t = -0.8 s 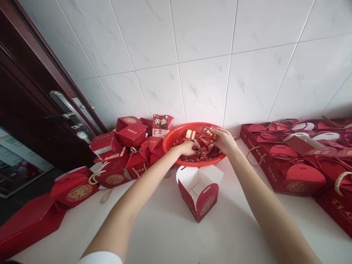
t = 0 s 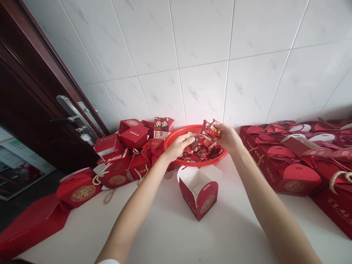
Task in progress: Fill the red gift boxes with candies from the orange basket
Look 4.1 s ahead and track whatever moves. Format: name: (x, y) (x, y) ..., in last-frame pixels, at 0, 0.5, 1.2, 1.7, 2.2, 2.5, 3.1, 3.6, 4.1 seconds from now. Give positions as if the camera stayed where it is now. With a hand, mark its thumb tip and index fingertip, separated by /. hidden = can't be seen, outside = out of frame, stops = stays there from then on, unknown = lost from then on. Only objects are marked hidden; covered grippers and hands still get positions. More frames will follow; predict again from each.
red gift box with gold emblem: (199, 193) (199, 193) (198, 198) (199, 198) (198, 197) (200, 202) (201, 206) (202, 202) (205, 206)
handful of red wrapped candies: (211, 129) (200, 144) (189, 173) (190, 188) (190, 204) (190, 204) (190, 204) hidden hidden
right hand: (212, 127)/(214, 129) (203, 144)/(201, 143) (194, 181)/(193, 183) (196, 191)/(189, 188) (200, 180)/(195, 174) (205, 191)/(209, 175) (217, 232)/(206, 198) (220, 222)/(207, 198) (212, 197)/(212, 188)

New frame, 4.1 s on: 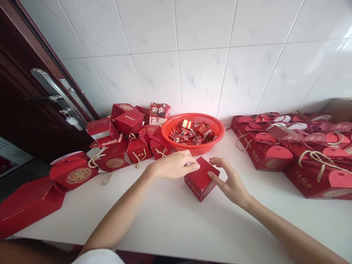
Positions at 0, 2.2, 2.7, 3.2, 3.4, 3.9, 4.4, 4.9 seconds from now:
red ribbon: hidden hidden hidden hidden (150, 130) (152, 132) (169, 136) hidden
left hand: (201, 166)/(197, 169) (205, 165)/(205, 160) (188, 145)/(188, 141) (149, 136)/(147, 133) (161, 150)/(161, 132) (153, 140)/(156, 140) (157, 126)/(156, 124) (159, 137)/(160, 129)

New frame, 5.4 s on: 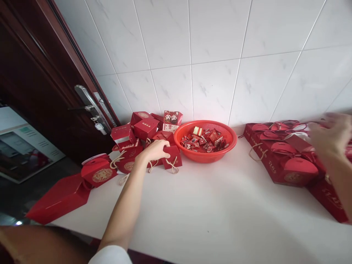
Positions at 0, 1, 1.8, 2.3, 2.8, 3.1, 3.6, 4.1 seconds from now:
red gift box with rope handle: (172, 156) (208, 182) (206, 179) (206, 175) (207, 176) (208, 182) (204, 182) (204, 184)
left hand: (168, 156)/(169, 150) (190, 179)/(194, 182) (200, 182)/(193, 189) (201, 179)/(196, 170) (200, 187)/(195, 168) (195, 177)/(193, 174) (189, 176)/(194, 184) (190, 174)/(203, 162)
right hand: (299, 116)/(312, 113) (211, 192)/(204, 177) (210, 191)/(201, 186) (213, 178)/(218, 187) (223, 184)/(223, 172) (227, 185)/(225, 173) (224, 180)/(207, 176) (217, 196)/(210, 195)

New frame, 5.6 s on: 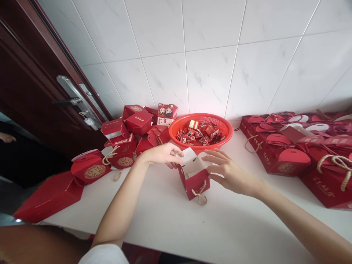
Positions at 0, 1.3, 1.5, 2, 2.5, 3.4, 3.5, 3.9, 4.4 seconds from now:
left hand: (186, 165)/(186, 160) (189, 150)/(184, 154) (190, 134)/(188, 135) (192, 149)/(194, 140) (196, 129)/(197, 129) (202, 125)/(205, 124) (202, 126)/(204, 123) (189, 141)/(193, 136) (191, 144)/(193, 141)
right hand: (209, 174)/(205, 178) (215, 159)/(208, 149) (213, 131)/(209, 131) (205, 132)/(205, 133) (206, 131)/(204, 131) (205, 134)/(203, 133) stops

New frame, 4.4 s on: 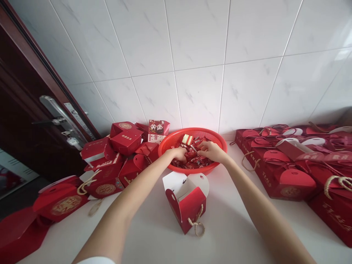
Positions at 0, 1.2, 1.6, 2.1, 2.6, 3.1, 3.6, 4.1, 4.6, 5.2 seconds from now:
handful of red wrapped candies: (196, 150) (196, 146) (203, 143) (203, 141) (207, 138) (208, 137) (207, 139) (208, 139) (212, 137) (211, 136)
right hand: (198, 152)/(198, 151) (198, 150)/(198, 146) (201, 146)/(202, 145) (199, 143)/(201, 142) (202, 139)/(203, 139) (204, 137)/(204, 136) (202, 139)/(202, 137) (202, 138)/(203, 137) (205, 136)/(207, 135) (205, 135)/(207, 135)

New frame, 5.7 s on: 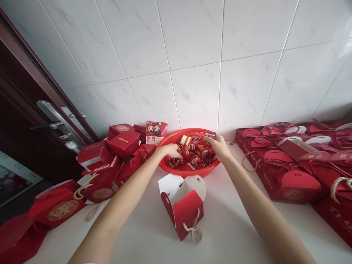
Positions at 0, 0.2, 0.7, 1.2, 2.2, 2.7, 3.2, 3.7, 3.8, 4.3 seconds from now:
red gift box with rope handle: (182, 207) (182, 207) (182, 207) (182, 207) (182, 207) (186, 220) (184, 206) (186, 203) (186, 203) (190, 209)
handful of red wrapped candies: (208, 137) (209, 137) (208, 138) (208, 138) (179, 165) (179, 183) (182, 215) (179, 205) (178, 208) hidden
small dark red wrapped candy: hidden hidden (192, 148) (192, 148) (160, 185) hidden hidden hidden hidden hidden
left hand: (181, 159)/(181, 158) (179, 171)/(178, 166) (187, 153)/(190, 151) (187, 150)/(190, 149) (170, 191)/(167, 189) (167, 210)/(176, 194) (162, 194)/(179, 182) (167, 191)/(180, 184) (167, 189)/(182, 179) (176, 189)/(184, 179)
right hand: (202, 136)/(205, 137) (203, 137)/(205, 137) (202, 137)/(204, 137) (201, 136)/(204, 136) (177, 179)/(174, 170) (179, 194)/(169, 192) (188, 233)/(180, 227) (184, 200)/(178, 192) (185, 208)/(179, 202) (200, 207)/(203, 210)

